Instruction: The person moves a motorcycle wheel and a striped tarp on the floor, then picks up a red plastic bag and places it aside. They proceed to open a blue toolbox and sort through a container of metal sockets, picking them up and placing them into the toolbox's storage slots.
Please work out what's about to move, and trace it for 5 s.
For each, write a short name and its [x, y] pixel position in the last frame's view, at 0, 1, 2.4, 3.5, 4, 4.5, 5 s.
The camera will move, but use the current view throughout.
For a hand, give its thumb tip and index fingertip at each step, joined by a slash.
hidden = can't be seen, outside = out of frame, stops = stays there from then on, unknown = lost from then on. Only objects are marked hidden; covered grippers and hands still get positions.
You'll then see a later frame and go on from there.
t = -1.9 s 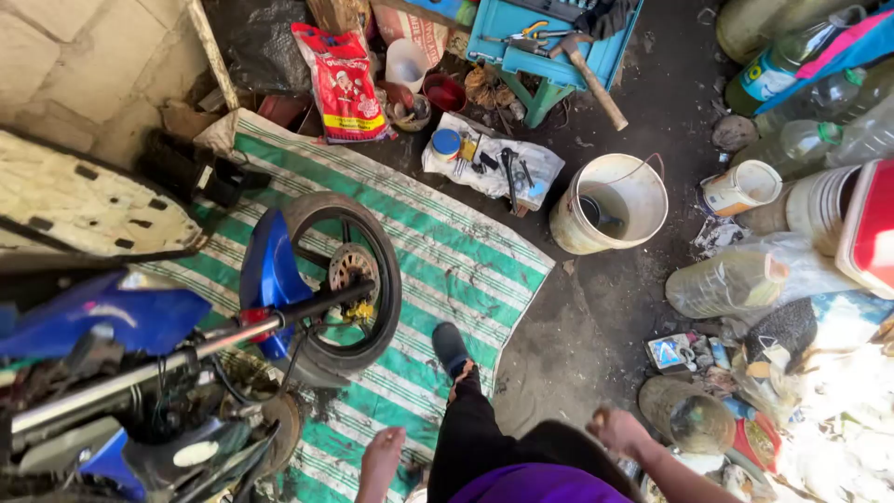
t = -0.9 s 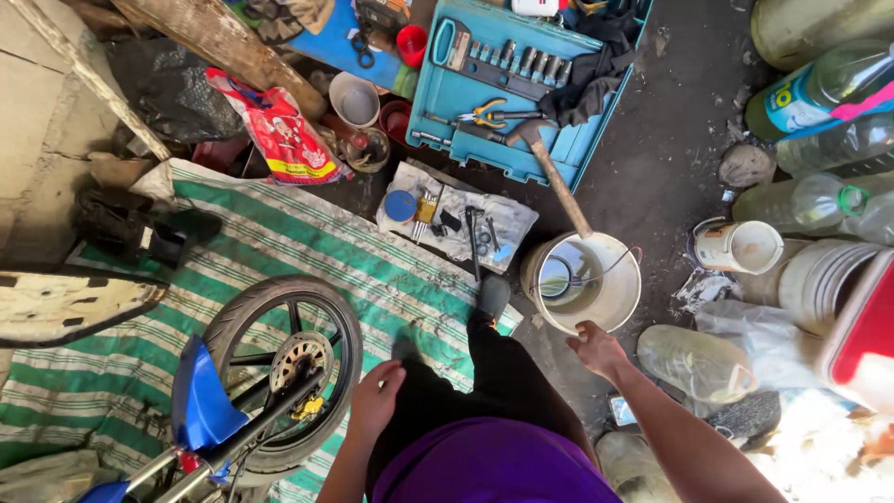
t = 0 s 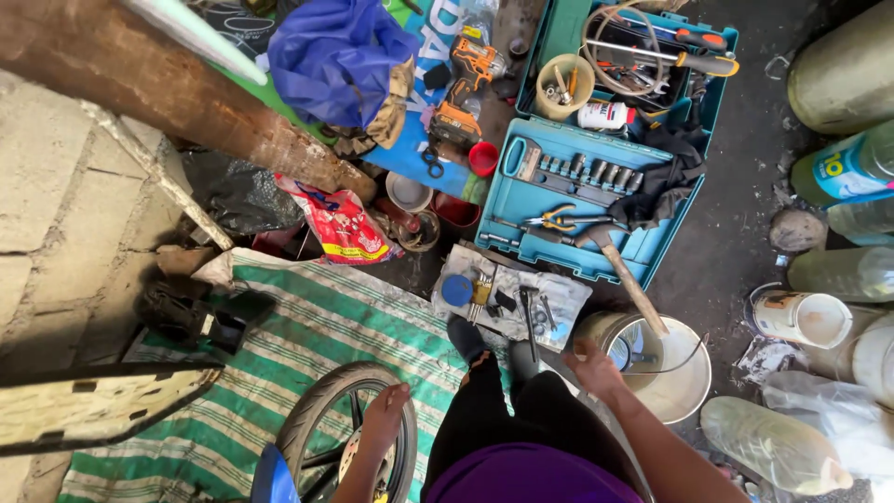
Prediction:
black work gloves: [662, 182] [650, 193] [533, 241] [490, 332] [484, 359] [492, 355] [498, 347]
socket holder with teal handle: [573, 173] [573, 173] [573, 173] [571, 176] [525, 281] [562, 205] [569, 177]
left hand: [404, 385]/[407, 386] [480, 342]/[477, 345] [552, 200]/[531, 209] [500, 294]/[476, 294] [500, 359]/[495, 359] [504, 342]/[500, 350] [518, 312]/[514, 316]
right hand: [564, 353]/[576, 343] [654, 185]/[701, 157] [665, 185]/[675, 187] [595, 183]/[593, 158] [568, 307]/[562, 256] [586, 213]/[583, 188] [553, 220]/[563, 193]

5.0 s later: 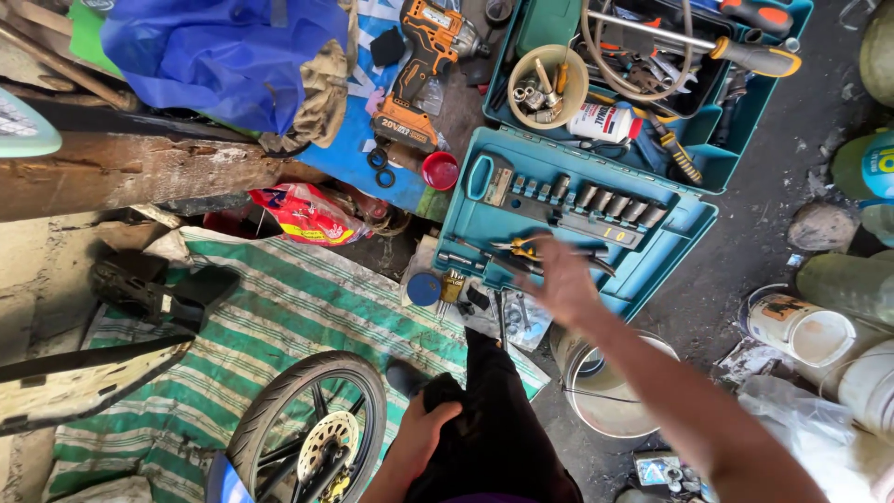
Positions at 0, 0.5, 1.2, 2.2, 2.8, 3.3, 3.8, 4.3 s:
black work gloves: [444, 401] [489, 378] [460, 403] [500, 365] [549, 235] stops
claw hammer with wooden handle: [603, 304] [603, 304] [593, 291] [627, 242] [623, 280] [575, 296] stops
left hand: [454, 403]/[454, 394] [525, 400]/[486, 332] [467, 407]/[469, 380] [497, 378]/[492, 362] [462, 429]/[447, 407] outside outside outside
right hand: [514, 279]/[533, 239] [488, 336]/[457, 345] [560, 299]/[589, 270] [603, 255]/[619, 236] [595, 282]/[622, 257] [564, 373]/[590, 342] [556, 476]/[569, 457] [516, 497]/[527, 478]

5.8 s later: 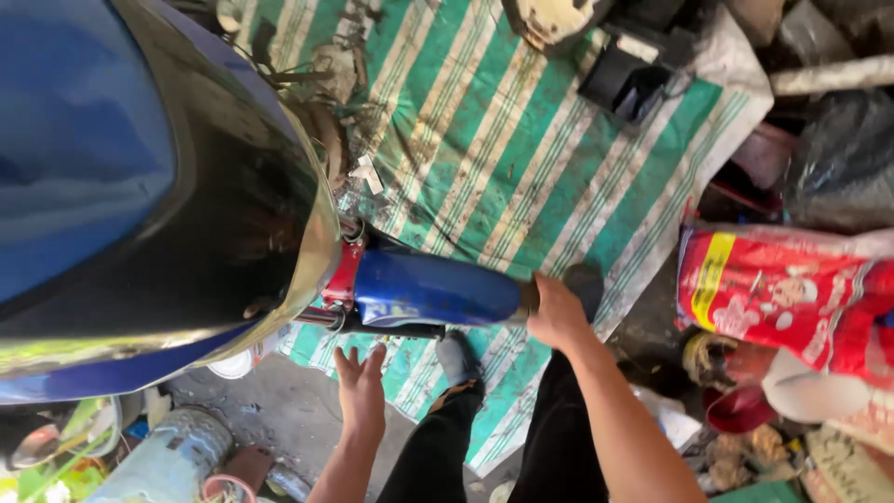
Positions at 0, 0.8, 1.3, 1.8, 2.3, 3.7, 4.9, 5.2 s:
motorcycle front wheel with blue fender: [440, 296] [423, 323] [409, 330] [398, 329] [403, 323] stops
left hand: [378, 348]/[336, 347] [446, 364]/[365, 385] [402, 400]/[330, 391] [375, 408]/[302, 397] [470, 393]/[459, 378] [537, 319]/[526, 309] [566, 245]/[571, 261] [570, 283]/[559, 305]
right hand: [532, 314]/[537, 271] [514, 425]/[486, 395] [543, 392]/[545, 386] [552, 441]/[564, 437] [578, 444]/[579, 418] unknown

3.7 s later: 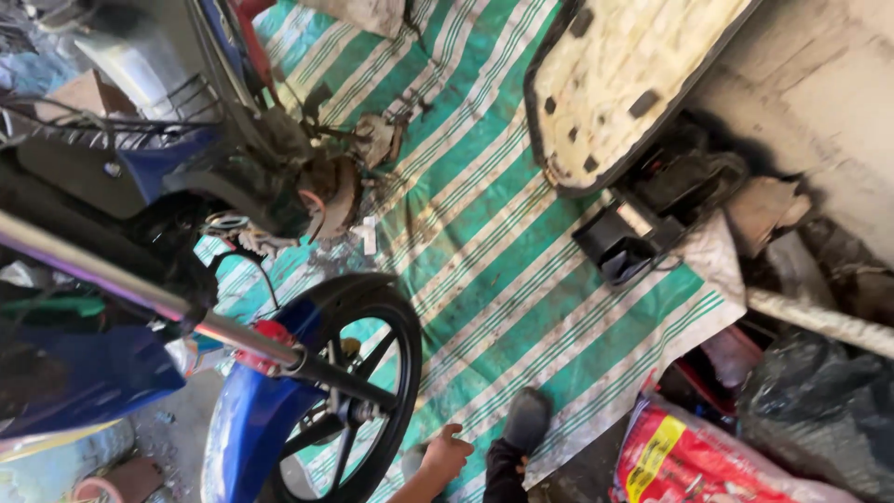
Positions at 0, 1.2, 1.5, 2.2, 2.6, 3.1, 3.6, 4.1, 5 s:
motorcycle front wheel with blue fender: [332, 398] [332, 398] [332, 398] [336, 395] [335, 378] stops
left hand: [466, 447]/[462, 429] [514, 384]/[515, 402] [506, 425]/[488, 444] outside outside outside outside outside outside

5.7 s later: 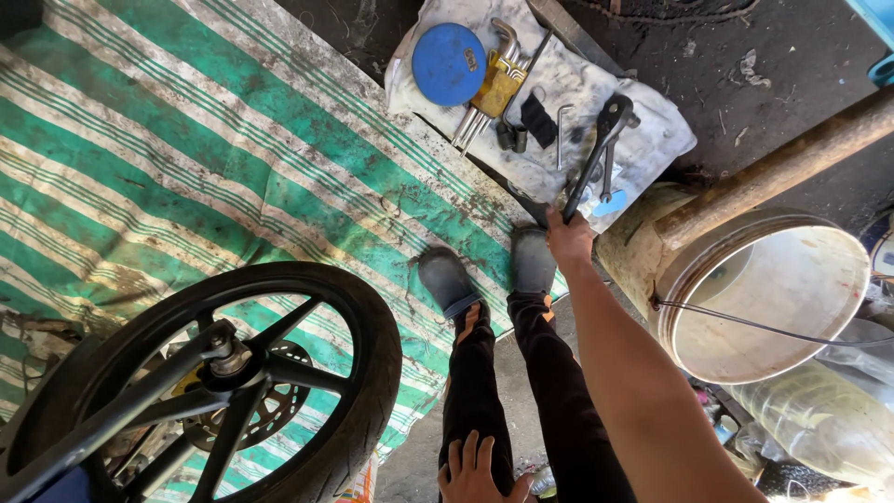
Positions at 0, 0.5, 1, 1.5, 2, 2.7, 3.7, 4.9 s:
small jar with blue lid: [448, 64] [448, 64] [391, 133] [415, 118] [458, 67] stops
green and white striped tarp: [223, 182] [223, 182] [223, 182] [223, 182] [223, 182] [316, 224] [293, 291] outside
left hand: [531, 468]/[489, 437] [532, 461]/[493, 434] [492, 427]/[491, 421] [530, 442]/[493, 422] [523, 458]/[486, 433] [491, 487]/[485, 472] outside outside
right hand: [551, 207]/[553, 227] [500, 171]/[506, 133] [408, 168]/[380, 85] [383, 146]/[416, 79] [475, 201]/[492, 169] [561, 292]/[585, 280] [460, 414]/[456, 409] [499, 467]/[489, 461]

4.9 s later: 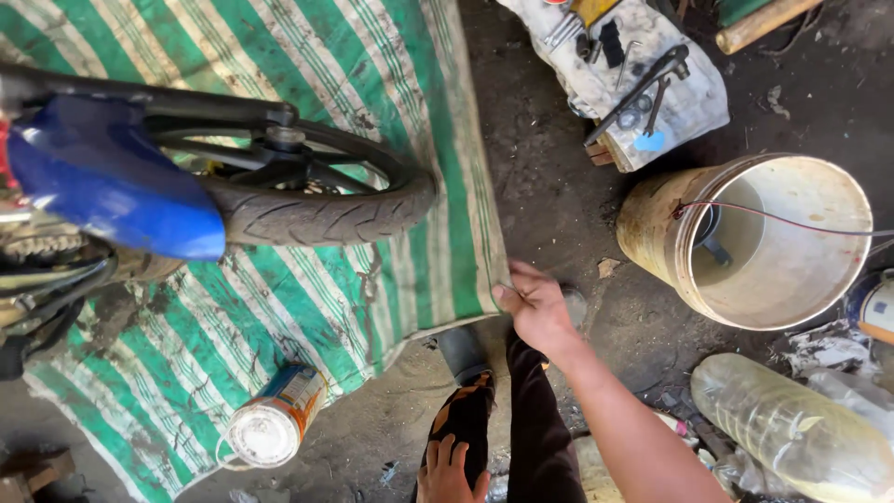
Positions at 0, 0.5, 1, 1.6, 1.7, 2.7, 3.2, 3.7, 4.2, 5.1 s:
green and white striped tarp: [300, 265] [236, 304] [207, 356] [272, 341] [272, 341] [257, 337] [138, 392] [142, 396] [157, 402] [71, 419]
paint can with white lid: [274, 419] [274, 419] [274, 419] [261, 434] [262, 447] hidden hidden outside outside outside
left hand: [487, 472]/[467, 449] [427, 459]/[420, 450] [281, 458]/[315, 454] [258, 460]/[277, 462] [257, 474]/[276, 473] unknown
right hand: [501, 284]/[490, 283] [529, 269]/[535, 275] [506, 273]/[522, 257] [409, 334]/[430, 337] [406, 336]/[424, 339] [427, 324]/[428, 333] [323, 307]/[341, 311] [351, 298]/[349, 293] [360, 307]/[359, 308] [327, 313]/[327, 318]

